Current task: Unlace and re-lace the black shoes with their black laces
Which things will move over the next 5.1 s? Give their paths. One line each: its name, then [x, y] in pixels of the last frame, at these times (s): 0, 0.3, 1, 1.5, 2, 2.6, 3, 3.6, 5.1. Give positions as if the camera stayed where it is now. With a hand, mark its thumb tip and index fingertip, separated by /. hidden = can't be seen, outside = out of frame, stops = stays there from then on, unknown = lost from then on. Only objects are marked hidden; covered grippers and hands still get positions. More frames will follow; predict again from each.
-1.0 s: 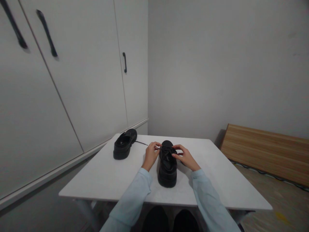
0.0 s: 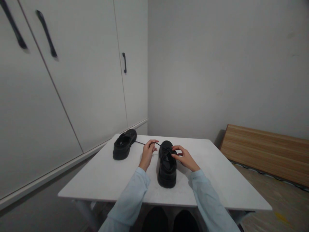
black shoelace: [164, 148] [165, 151] [171, 151] [172, 152] [173, 152] [172, 151] [173, 151] [174, 151] [178, 150]
left hand: [156, 144]/[158, 142] [152, 142]/[158, 147] [167, 154]/[168, 146] stops
right hand: [173, 154]/[172, 150] [174, 150]/[173, 151] [173, 148]/[173, 150] [172, 149]/[174, 150] [173, 149]/[173, 150] [172, 149]/[174, 146] [174, 148]/[176, 145] [175, 148]/[174, 148] [188, 148]/[185, 145]

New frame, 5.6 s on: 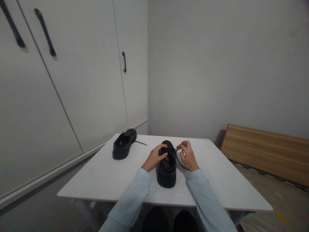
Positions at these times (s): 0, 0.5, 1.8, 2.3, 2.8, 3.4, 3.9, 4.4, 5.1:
black shoelace: [176, 151] [167, 149] [166, 149] [165, 149] [166, 149] [165, 149] [165, 149] [163, 149] [162, 147]
left hand: [167, 154]/[168, 147] [162, 149]/[163, 147] [164, 148]/[163, 149] [163, 148]/[162, 149] [164, 149]/[161, 146] [162, 147]/[160, 145] [163, 150]/[162, 147] [160, 148]/[158, 146] [157, 143]/[153, 142]
right hand: [182, 151]/[176, 149] [171, 154]/[172, 145] [170, 156]/[170, 146] [170, 156]/[170, 146] [171, 156]/[171, 146] [171, 156]/[173, 150] [171, 155]/[173, 153] [171, 156]/[171, 146] [171, 156]/[171, 147]

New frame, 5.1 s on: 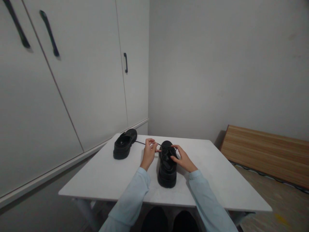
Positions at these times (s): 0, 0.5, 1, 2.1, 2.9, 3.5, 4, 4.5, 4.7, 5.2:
black shoelace: [162, 148] [162, 148] [164, 148] [163, 152] [174, 150] stops
left hand: [157, 143]/[153, 142] [158, 145]/[158, 144] [161, 149]/[162, 146] [153, 141]/[158, 149] [167, 155]/[167, 144] [167, 154]/[166, 146] [166, 154]/[164, 145] [166, 154]/[164, 144] stops
right hand: [171, 156]/[171, 147] [171, 156]/[171, 147] [171, 157]/[171, 147] [175, 150]/[174, 150] [175, 148]/[175, 149] [174, 151]/[175, 147] [178, 148]/[179, 145] [175, 149]/[176, 150] [177, 146]/[177, 147] [178, 146]/[178, 148]

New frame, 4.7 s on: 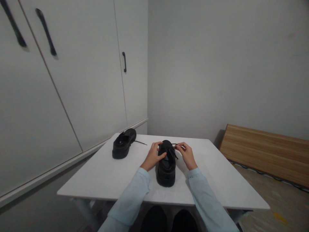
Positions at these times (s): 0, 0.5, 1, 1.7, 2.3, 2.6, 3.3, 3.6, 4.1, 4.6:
black shoelace: [174, 148] [174, 148] [174, 150] [176, 148] [177, 147] [177, 147] [179, 147] [177, 147] [174, 147] [167, 148]
left hand: [165, 153]/[163, 144] [165, 153]/[162, 142] [165, 153]/[162, 142] [165, 153]/[162, 142] [165, 153]/[162, 142] [165, 153]/[162, 143] [165, 153]/[162, 143] [165, 153]/[162, 143] [161, 147]/[164, 144] [161, 148]/[161, 148]
right hand: [176, 145]/[176, 146] [177, 145]/[178, 147] [175, 150]/[175, 151] [179, 146]/[180, 146] [184, 143]/[186, 144] [183, 144]/[185, 145] [186, 143]/[186, 144] [184, 144]/[185, 144] [181, 147]/[181, 145] [175, 148]/[175, 146]

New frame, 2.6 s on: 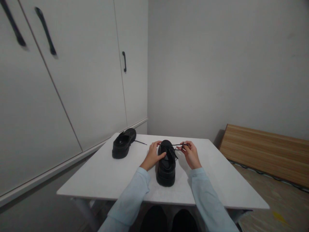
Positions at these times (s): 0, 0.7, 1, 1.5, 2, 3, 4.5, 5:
black shoelace: [177, 146] [179, 146] [177, 146] [174, 146] [168, 147] [166, 147] stops
left hand: [165, 153]/[162, 142] [165, 153]/[162, 142] [165, 153]/[162, 143] [162, 147]/[164, 144] [161, 148]/[161, 148] [161, 147]/[161, 146] [161, 147]/[160, 145] [159, 149]/[161, 146]
right hand: [183, 144]/[185, 144] [186, 143]/[186, 143] [184, 144]/[185, 144] [181, 147]/[181, 145] [175, 148]/[175, 145] [170, 154]/[171, 145] stops

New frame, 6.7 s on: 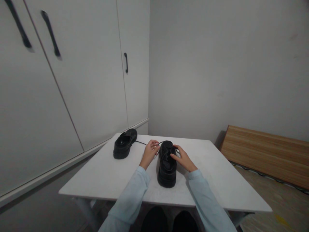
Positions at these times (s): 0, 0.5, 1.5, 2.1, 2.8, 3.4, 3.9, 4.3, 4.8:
black shoelace: [161, 146] [162, 148] [160, 146] [161, 145] [166, 148] [168, 148] [167, 150] [168, 151] [178, 149]
left hand: [161, 146]/[157, 144] [162, 150]/[160, 147] [157, 142]/[156, 145] [155, 140]/[155, 143] [163, 148]/[162, 148] [164, 148]/[161, 147] [167, 154]/[164, 148] [168, 154]/[165, 149] [161, 147]/[160, 146]
right hand: [171, 154]/[172, 146] [171, 155]/[172, 145] [171, 155]/[172, 146] [171, 155]/[172, 146] [174, 150]/[171, 147] [175, 152]/[174, 150] [170, 154]/[167, 148] [170, 153]/[169, 153] [183, 145]/[182, 145]

